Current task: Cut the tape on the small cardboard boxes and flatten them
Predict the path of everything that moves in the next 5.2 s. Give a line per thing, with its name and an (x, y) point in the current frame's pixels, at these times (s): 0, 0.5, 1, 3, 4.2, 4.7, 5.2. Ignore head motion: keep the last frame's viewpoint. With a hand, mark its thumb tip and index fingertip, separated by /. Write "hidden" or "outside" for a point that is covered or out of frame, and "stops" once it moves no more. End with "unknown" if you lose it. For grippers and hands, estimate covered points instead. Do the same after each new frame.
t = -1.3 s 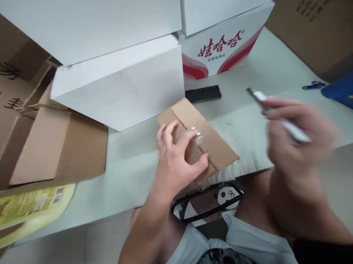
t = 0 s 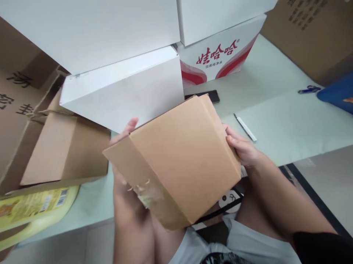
small brown cardboard box: (176, 158) (179, 155) (172, 141) (199, 145) (261, 56) stops
small brown cardboard box: (61, 150) (61, 150) (61, 150) (61, 150) (61, 150) (68, 154) (174, 162)
right hand: (227, 136)/(220, 136) (247, 138)/(210, 134) (218, 130)/(222, 124) (245, 150)/(235, 143) (156, 147)/(152, 142) (61, 194)/(78, 188) (199, 205)/(195, 210)

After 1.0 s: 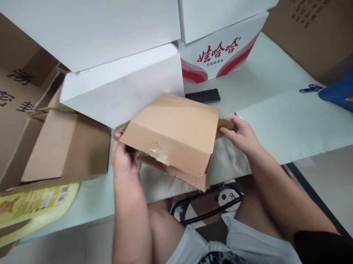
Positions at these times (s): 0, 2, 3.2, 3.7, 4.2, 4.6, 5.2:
small brown cardboard box: (172, 139) (199, 144) (262, 54) stops
small brown cardboard box: (62, 148) (62, 148) (62, 148) (68, 151) (174, 159) (190, 153) (192, 155)
left hand: (120, 127)/(130, 125) (159, 157)/(160, 139) (166, 143)/(171, 144) unknown
right hand: (218, 129)/(222, 122) (245, 149)/(235, 141) (155, 145)/(152, 140) (61, 191)/(78, 186) (198, 202)/(194, 207) (205, 180)/(198, 175) (213, 161)/(209, 146)

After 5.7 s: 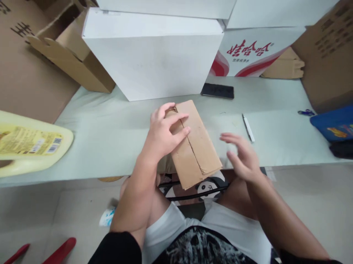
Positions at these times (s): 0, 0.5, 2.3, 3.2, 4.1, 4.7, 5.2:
small brown cardboard box: (193, 145) (172, 130) (208, 124) (198, 133) (198, 136) (183, 138) (195, 121)
white utility knife: (249, 128) hidden (211, 143) (214, 133) (235, 131) (238, 129) (238, 129)
left hand: (187, 128)/(187, 118) (158, 121)/(149, 105) (190, 123)/(191, 127) (199, 142)/(200, 127) (184, 139)/(197, 124) (184, 132)/(184, 122) (162, 125)/(166, 117)

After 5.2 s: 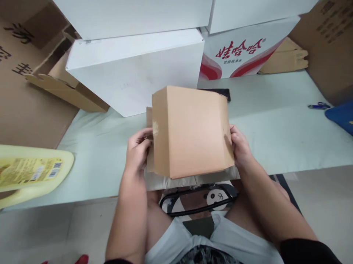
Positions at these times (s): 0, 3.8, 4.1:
small brown cardboard box: (190, 132) (177, 138) (181, 139)
right hand: (229, 133)/(221, 133) (214, 147)/(210, 134) (239, 157)/(228, 146)

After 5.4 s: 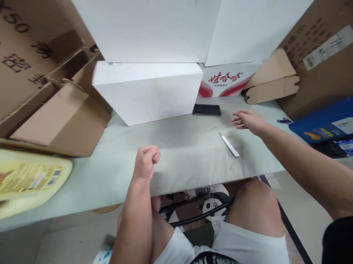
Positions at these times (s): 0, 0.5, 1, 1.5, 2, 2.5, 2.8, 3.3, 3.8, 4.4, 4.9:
small brown cardboard box: (55, 121) (55, 121) (67, 124) (170, 146) (169, 150) (174, 150) (176, 152) (172, 149) (201, 156) (188, 159) (188, 160)
white utility knife: (229, 145) (229, 145) (229, 145) (229, 145) (229, 145) (229, 145) (229, 145) (229, 145) hidden hidden (220, 141)
left hand: (159, 150)/(147, 160) (151, 163)/(138, 170) (144, 172)/(129, 177) (56, 184)/(60, 209) (172, 135)/(161, 120) (165, 142)/(146, 129) (161, 137)/(159, 130) (137, 133)/(146, 130) (182, 151)/(175, 162) (187, 150)/(183, 138) (187, 151)/(183, 138)
right hand: (233, 114)/(232, 116) (107, 148)/(99, 147) outside/(54, 136) (198, 151)/(196, 155) (206, 170)/(202, 176) (196, 149)/(200, 134) (209, 162)/(198, 151) (203, 161)/(207, 128) (215, 136)/(208, 122) (209, 142)/(213, 137) (222, 144)/(221, 144)

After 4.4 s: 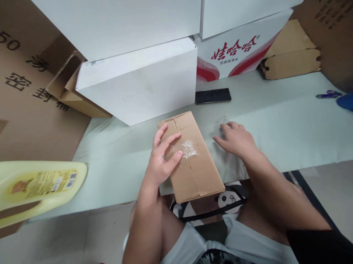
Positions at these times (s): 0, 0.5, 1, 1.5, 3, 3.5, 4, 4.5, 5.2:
white utility knife: hidden (229, 133) (230, 136) (246, 143) (239, 140) (235, 143) (248, 139) (228, 166) (223, 172)
right hand: (215, 136)/(220, 129) (232, 136)/(231, 136) (225, 129)/(228, 122) (223, 139)/(221, 131) (213, 141)/(214, 137) (210, 141)/(213, 140) (222, 135)/(220, 135) (206, 157)/(211, 157) (204, 158)/(207, 160)

